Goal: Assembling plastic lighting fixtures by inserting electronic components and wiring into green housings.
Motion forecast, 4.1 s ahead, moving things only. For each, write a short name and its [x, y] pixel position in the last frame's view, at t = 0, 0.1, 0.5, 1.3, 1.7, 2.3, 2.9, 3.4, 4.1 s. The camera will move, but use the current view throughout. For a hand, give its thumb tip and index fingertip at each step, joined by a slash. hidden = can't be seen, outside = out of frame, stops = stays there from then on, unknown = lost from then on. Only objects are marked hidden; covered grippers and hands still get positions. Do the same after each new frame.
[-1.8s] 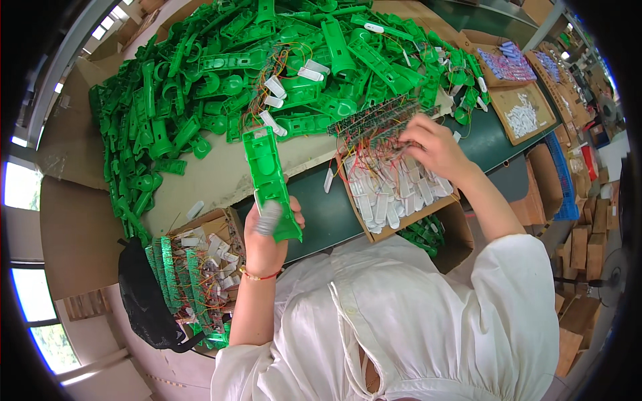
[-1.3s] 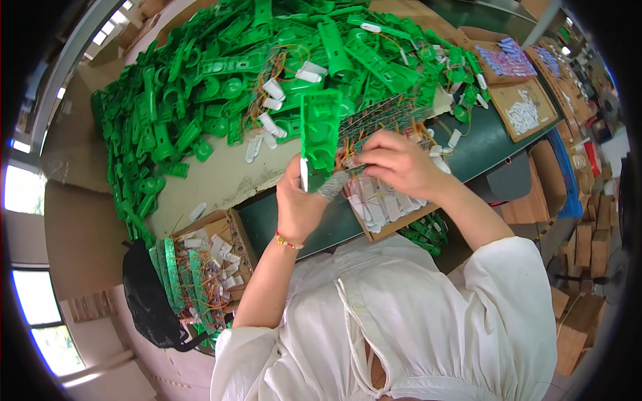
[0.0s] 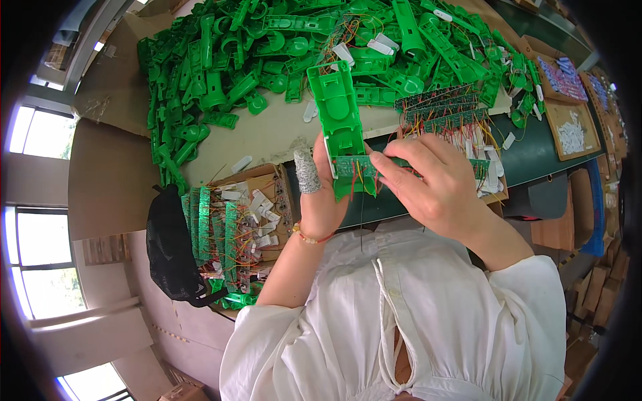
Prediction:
green plastic housing half: [340, 125] [342, 125] [350, 131] [347, 118] [331, 108] [372, 124] [395, 123] [387, 122] [406, 146]
circuit board strip with wires: [413, 166] [414, 168] [411, 168] [418, 160] [435, 144] [459, 145] stops
small wired circuit board: [351, 166] [352, 167] [360, 169] [366, 157] [349, 147] [380, 160] [391, 161] hidden hidden
white plastic switch slider: [330, 160] [332, 161] [335, 156] [339, 146] [326, 136] [361, 160] [372, 160] [369, 158] [399, 171]
left hand: [305, 151]/[345, 123] [312, 151]/[347, 120] [348, 158]/[352, 133] [354, 147]/[348, 129] [346, 136]/[350, 125] [381, 169]/[379, 139] [388, 175]/[380, 131] [389, 173]/[383, 135] [397, 174]/[368, 138]
right hand: [397, 174]/[384, 155] [398, 176]/[388, 154] [392, 178]/[383, 159] [387, 159]/[381, 143] [413, 154]/[415, 126] [394, 166]/[384, 140] [394, 168]/[389, 148] [391, 167]/[388, 153] [406, 159]/[381, 131]

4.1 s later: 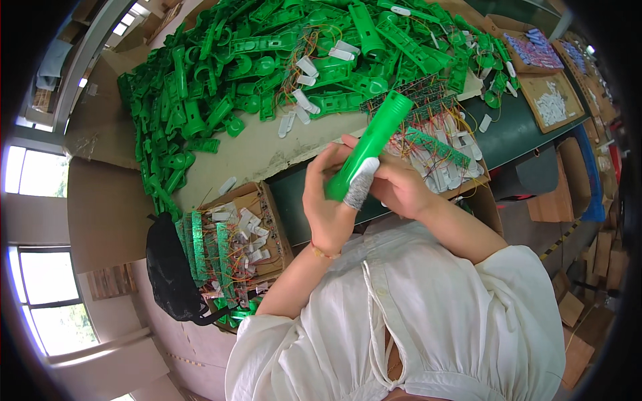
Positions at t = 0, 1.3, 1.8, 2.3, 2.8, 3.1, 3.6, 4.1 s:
green plastic housing half: [370, 145] [446, 142] [456, 142] [469, 150] [475, 154] [466, 149] [453, 147] [397, 142]
green plastic housing half: [204, 145] [204, 145] [200, 144] [255, 141] [269, 144] stops
white plastic switch slider: [367, 170] hidden hidden hidden [430, 197] hidden hidden hidden
left hand: [366, 173]/[333, 144] [229, 155]/[215, 140] [225, 151]/[214, 136] [266, 151]/[271, 132] [433, 209]/[435, 192] [428, 213]/[433, 187] [421, 215]/[419, 178] [402, 195]/[380, 145]
right hand: [371, 158]/[346, 135] [459, 120]/[410, 129] [467, 118]/[419, 130] [482, 127]/[430, 141] [497, 141]/[454, 175] [482, 131]/[450, 166] [472, 126]/[440, 161] [419, 134]/[385, 139]

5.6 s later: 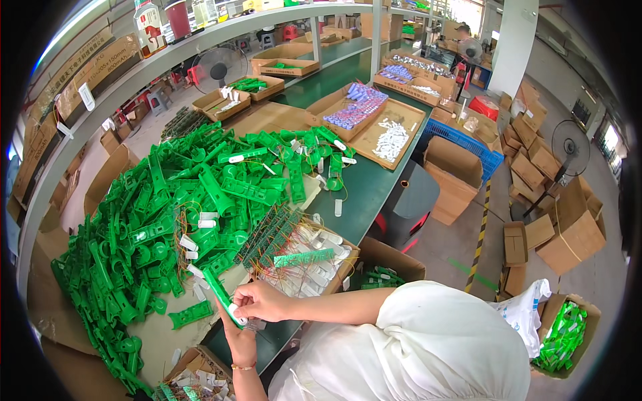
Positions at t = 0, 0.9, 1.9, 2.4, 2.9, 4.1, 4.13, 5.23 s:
green plastic housing half: [223, 296] [212, 305] [209, 299] [206, 301] [202, 301] [190, 321] [189, 322] [183, 313]
left hand: [253, 319]/[218, 293] [243, 322]/[217, 301] [229, 323]/[229, 299] [251, 321]/[201, 296] [238, 321]/[204, 297] [196, 321]/[211, 316] [195, 322]/[211, 317] [201, 313]/[210, 310]
right hand: [235, 313]/[239, 308] [247, 302]/[244, 295] [236, 318]/[221, 307] [225, 316]/[224, 308] [225, 313]/[228, 307] [224, 333]/[224, 325] [225, 333]/[223, 325] [220, 324]/[223, 318]

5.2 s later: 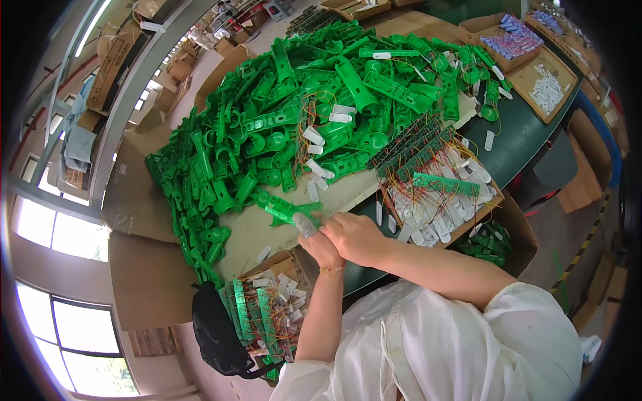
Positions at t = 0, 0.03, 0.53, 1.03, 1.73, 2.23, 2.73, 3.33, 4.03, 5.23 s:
green plastic housing half: [287, 211] [286, 210] [300, 207] [315, 213] [320, 215] [318, 207] [309, 208] [299, 211] [316, 222] [245, 399]
small wired circuit board: hidden hidden hidden hidden hidden hidden [335, 234] [325, 234] hidden [321, 248]
left hand: [308, 215]/[319, 213] [308, 215]/[319, 213] [304, 221]/[312, 208] [314, 227]/[329, 218] [323, 232]/[336, 218] [316, 223]/[333, 218] [299, 221]/[331, 211] [300, 224]/[316, 208] [320, 237]/[325, 217] [229, 390]/[236, 392]
right hand: [326, 233]/[332, 226] [325, 233]/[331, 226] [328, 234]/[323, 216] [337, 247]/[348, 234] [339, 251]/[350, 245] [337, 246]/[346, 242] [336, 246]/[345, 238] [327, 230]/[334, 232] [333, 231]/[335, 237] outside

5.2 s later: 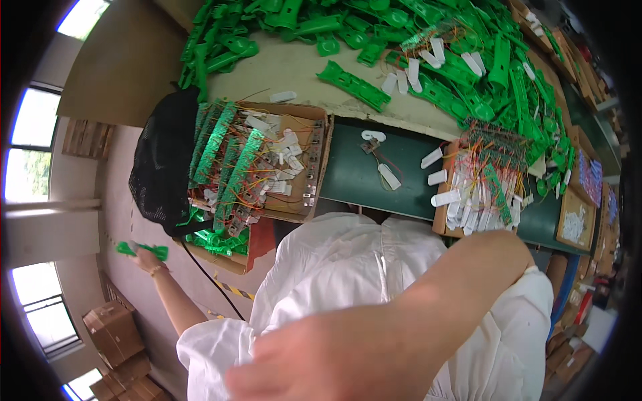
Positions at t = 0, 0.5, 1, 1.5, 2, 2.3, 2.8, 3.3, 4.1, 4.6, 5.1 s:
green plastic housing half: [354, 86] [349, 82] [350, 106] [360, 51] [343, 112] [357, 115] [369, 109] [382, 132] [416, 124] [389, 112] [329, 105]
white plastic switch slider: [373, 135] [373, 135] [373, 135] [373, 135] [369, 134] [385, 140] [425, 156] [422, 168] [433, 155] [388, 138] [320, 121]
left hand: [131, 234]/[136, 237] [120, 211]/[109, 212] [332, 110]/[335, 75] [341, 67]/[348, 58] [321, 89]/[369, 78] [331, 91]/[380, 77] [340, 82]/[387, 72] [381, 120]/[388, 119] [418, 177]/[417, 133] [379, 149]/[376, 117] [337, 123]/[342, 110]
right hand: outside [361, 101]/[357, 81] [395, 100]/[388, 90] [412, 160]/[408, 150] [376, 147]/[379, 143] [390, 144]/[393, 139] [424, 155]/[422, 130] [424, 163]/[425, 144] [428, 151]/[432, 142] [420, 136]/[422, 132] [384, 140]/[384, 140]

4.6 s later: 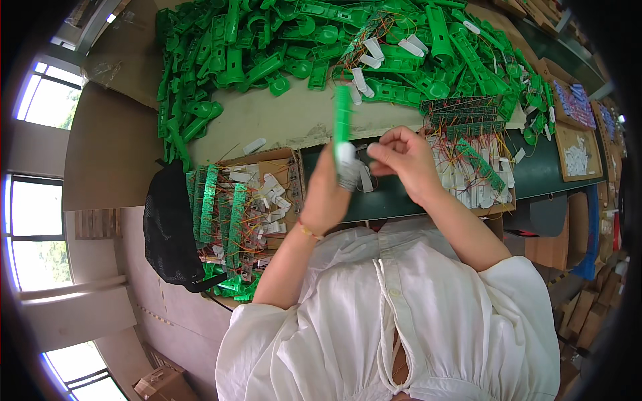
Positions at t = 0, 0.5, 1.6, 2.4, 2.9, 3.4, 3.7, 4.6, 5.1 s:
green plastic housing half: [343, 130] [290, 143] [312, 128] [347, 126] [369, 128] [372, 129] [378, 132] [383, 145] [387, 140]
small wired circuit board: hidden hidden [358, 153] [406, 148] [388, 165] [385, 168] [385, 169] [396, 169] [391, 173]
white plastic switch slider: [346, 155] [284, 160] [311, 161] [341, 159] [362, 158] [367, 159] [371, 160] [373, 163] [376, 165]
left hand: [347, 166]/[336, 138] [303, 155]/[305, 141] [348, 157]/[336, 139] [320, 123]/[361, 123] [348, 139]/[375, 126] [351, 145]/[370, 122] [358, 147]/[372, 124] [368, 160]/[393, 147] [373, 170]/[387, 155]
right hand: [379, 141]/[381, 136] [359, 153]/[360, 152] [365, 155]/[360, 148] [405, 159]/[406, 128] [399, 173]/[398, 160] [394, 179]/[395, 168] [392, 182]/[390, 168] [398, 179]/[405, 156] [399, 189]/[404, 173]

